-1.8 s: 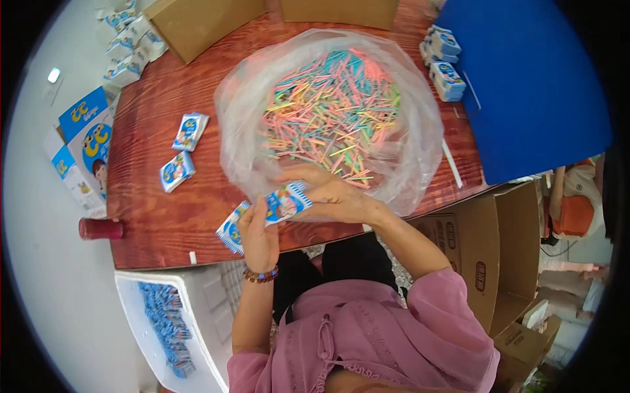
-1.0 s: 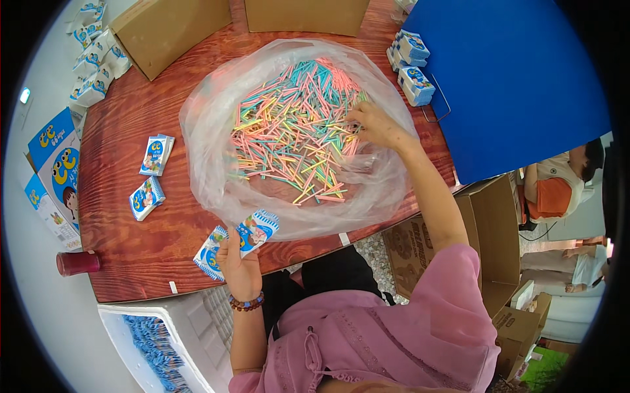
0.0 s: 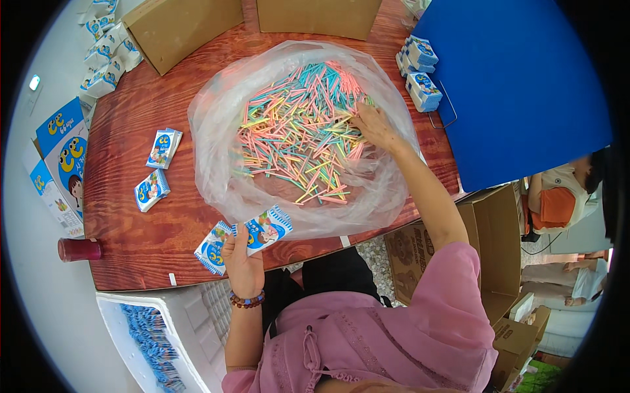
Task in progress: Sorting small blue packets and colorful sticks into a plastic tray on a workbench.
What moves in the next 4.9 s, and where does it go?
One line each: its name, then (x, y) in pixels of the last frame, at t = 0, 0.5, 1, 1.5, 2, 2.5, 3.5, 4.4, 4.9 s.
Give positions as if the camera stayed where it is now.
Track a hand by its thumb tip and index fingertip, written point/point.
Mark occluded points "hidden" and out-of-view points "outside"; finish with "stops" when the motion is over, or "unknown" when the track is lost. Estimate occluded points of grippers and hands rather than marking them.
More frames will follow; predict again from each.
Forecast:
blue and white candy packet: (264, 230) (263, 233) (260, 227) (273, 186) (271, 188) (274, 191) (261, 178) (255, 191) (261, 190)
bunch of colorful candy sticks: (362, 110) (337, 111) (325, 138) (319, 142) (313, 151) (310, 156) hidden hidden hidden
yellow candy stick: hidden hidden hidden hidden hidden hidden hidden (312, 169) (275, 164)
left hand: (238, 228)/(246, 224) (237, 232)/(243, 228) (234, 228)/(245, 220) (251, 187)/(264, 186) (251, 189)/(265, 188) (252, 192)/(266, 188) (240, 184)/(251, 172) (231, 198)/(246, 185) (237, 195)/(250, 184)
right hand: (352, 119)/(357, 112) (326, 118)/(319, 120) (316, 136)/(307, 142) (326, 128)/(301, 128) (319, 139)/(293, 139) (315, 145)/(298, 144) (285, 162)/(272, 143) (317, 175)/(315, 172) (276, 172)/(273, 170)

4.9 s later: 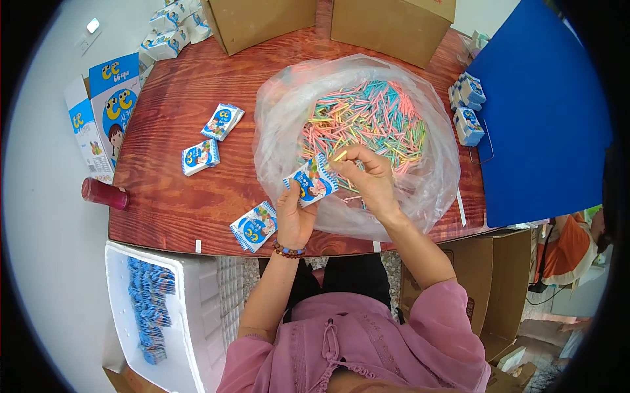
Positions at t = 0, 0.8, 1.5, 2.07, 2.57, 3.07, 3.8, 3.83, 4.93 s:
blue and white candy packet: (313, 181) (246, 177) (203, 170) stops
blue and white candy packet: (255, 226) (255, 226) (255, 226) (240, 214) (276, 202) (293, 193) (303, 203) stops
left hand: (291, 180)/(305, 173) (240, 185)/(243, 173) (245, 220)/(235, 211) (239, 218)/(231, 213) (273, 200)/(271, 193) (281, 189)/(283, 186) (283, 194)/(289, 194) (281, 195)/(287, 195) (275, 199)/(284, 200)
right hand: (337, 166)/(334, 163) (245, 167)/(247, 165) (202, 155)/(207, 144) (266, 189)/(263, 182) (292, 189)/(293, 190) (309, 192)/(307, 190) (322, 219)/(318, 206) (325, 217)/(319, 205) (370, 94)/(362, 86)

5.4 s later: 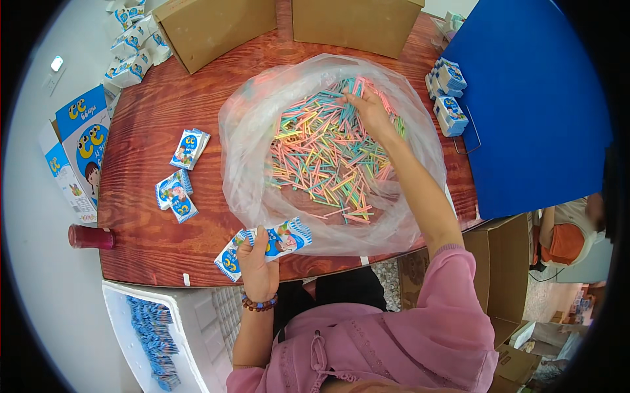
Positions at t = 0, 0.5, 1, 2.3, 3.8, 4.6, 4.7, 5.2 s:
blue and white candy packet: (283, 239) (281, 228) (290, 201) (286, 197) (183, 229) (184, 214) stops
bunch of colorful candy sticks: (357, 92) (362, 108) (349, 163) hidden hidden hidden hidden hidden
left hand: (258, 230)/(265, 230) (259, 219)/(273, 216) (269, 199)/(281, 194) (267, 195)/(277, 186) (176, 249)/(163, 238) (186, 222)/(174, 215) (185, 225)/(170, 218) (233, 254)/(220, 249)
right hand: (347, 94)/(342, 92) (362, 103)/(352, 102) (353, 158)/(342, 151) (308, 178)/(292, 154) (193, 220)/(189, 217) (184, 200)/(190, 198) (184, 196)/(192, 194) (213, 227)/(215, 220)

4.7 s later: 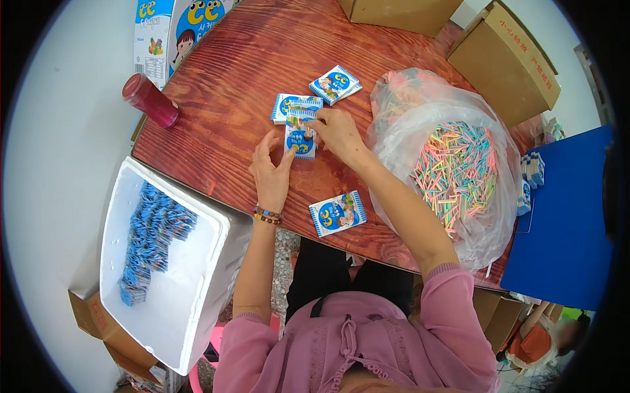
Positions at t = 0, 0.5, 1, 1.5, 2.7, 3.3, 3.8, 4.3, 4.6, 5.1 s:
blue and white candy packet: (338, 213) (338, 213) (336, 209) (369, 196) (412, 208) (386, 207) (386, 208) (415, 193) (425, 187) (415, 187)
bunch of colorful candy sticks: hidden hidden hidden hidden hidden hidden (463, 130) (488, 155) (489, 189) (460, 192)
left hand: (291, 151)/(275, 135) (322, 206)/(313, 194) (320, 199)/(311, 194) (354, 192)/(356, 186) (384, 191)/(391, 195) (365, 195)/(373, 199) (366, 196)/(373, 198) (394, 182)/(403, 188) (404, 179)/(414, 183) (395, 179)/(406, 176)
right hand: (309, 123)/(314, 126) (343, 172)/(344, 167) (341, 187)/(343, 179) (384, 192)/(382, 190) (420, 226)/(419, 212) (462, 137)/(461, 127) (460, 136)/(461, 127) (495, 149)/(486, 147) (497, 185)/(492, 178) (458, 188)/(451, 174)

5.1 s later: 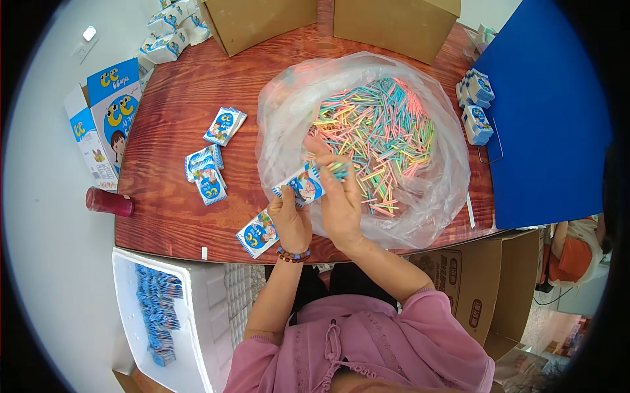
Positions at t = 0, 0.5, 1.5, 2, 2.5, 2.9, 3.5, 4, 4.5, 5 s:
blue and white candy packet: (302, 186) (279, 177) (210, 192) (211, 200) stops
blue and white candy packet: (259, 234) (259, 234) (259, 234) (256, 235) (244, 227) (294, 204) (321, 195) (319, 205) stops
left hand: (284, 187)/(294, 179) (264, 184)/(273, 170) (214, 214)/(206, 208) (259, 231)/(247, 226) (245, 220)/(239, 209) (286, 200)/(285, 195) (293, 187)/(301, 187) (293, 196)/(303, 198) stops
right hand: (329, 169)/(318, 159) (289, 182)/(286, 171) (212, 174)/(224, 170) (257, 206)/(258, 197) (264, 215)/(262, 207) (312, 195)/(316, 197) (334, 220)/(334, 199) (369, 112)/(369, 104) (365, 103)/(360, 93) (365, 97)/(365, 89)

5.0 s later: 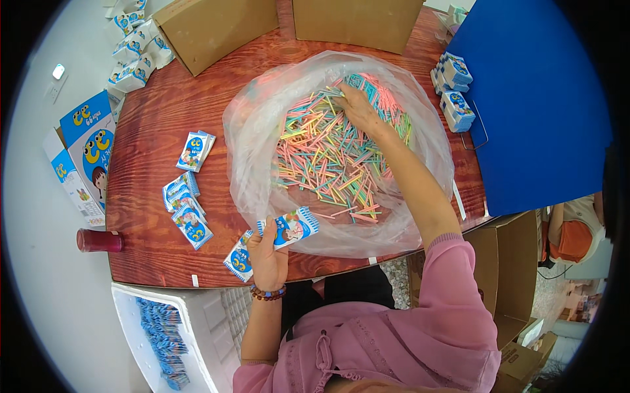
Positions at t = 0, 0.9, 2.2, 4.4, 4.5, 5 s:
blue and white candy packet: (290, 228) (284, 198) (293, 195) (206, 223) (196, 233) (195, 228)
bunch of colorful candy sticks: (341, 94) (339, 153) hidden hidden hidden hidden
left hand: (268, 221)/(276, 221) (262, 198)/(274, 196) (272, 197)/(282, 187) (205, 241)/(202, 230) (191, 254)/(185, 247) (206, 238)/(187, 232)
right hand: (334, 100)/(333, 90) (337, 143)/(321, 150) (327, 168)/(295, 150) (215, 213)/(218, 208) (199, 220)/(201, 213) (217, 224)/(216, 216)

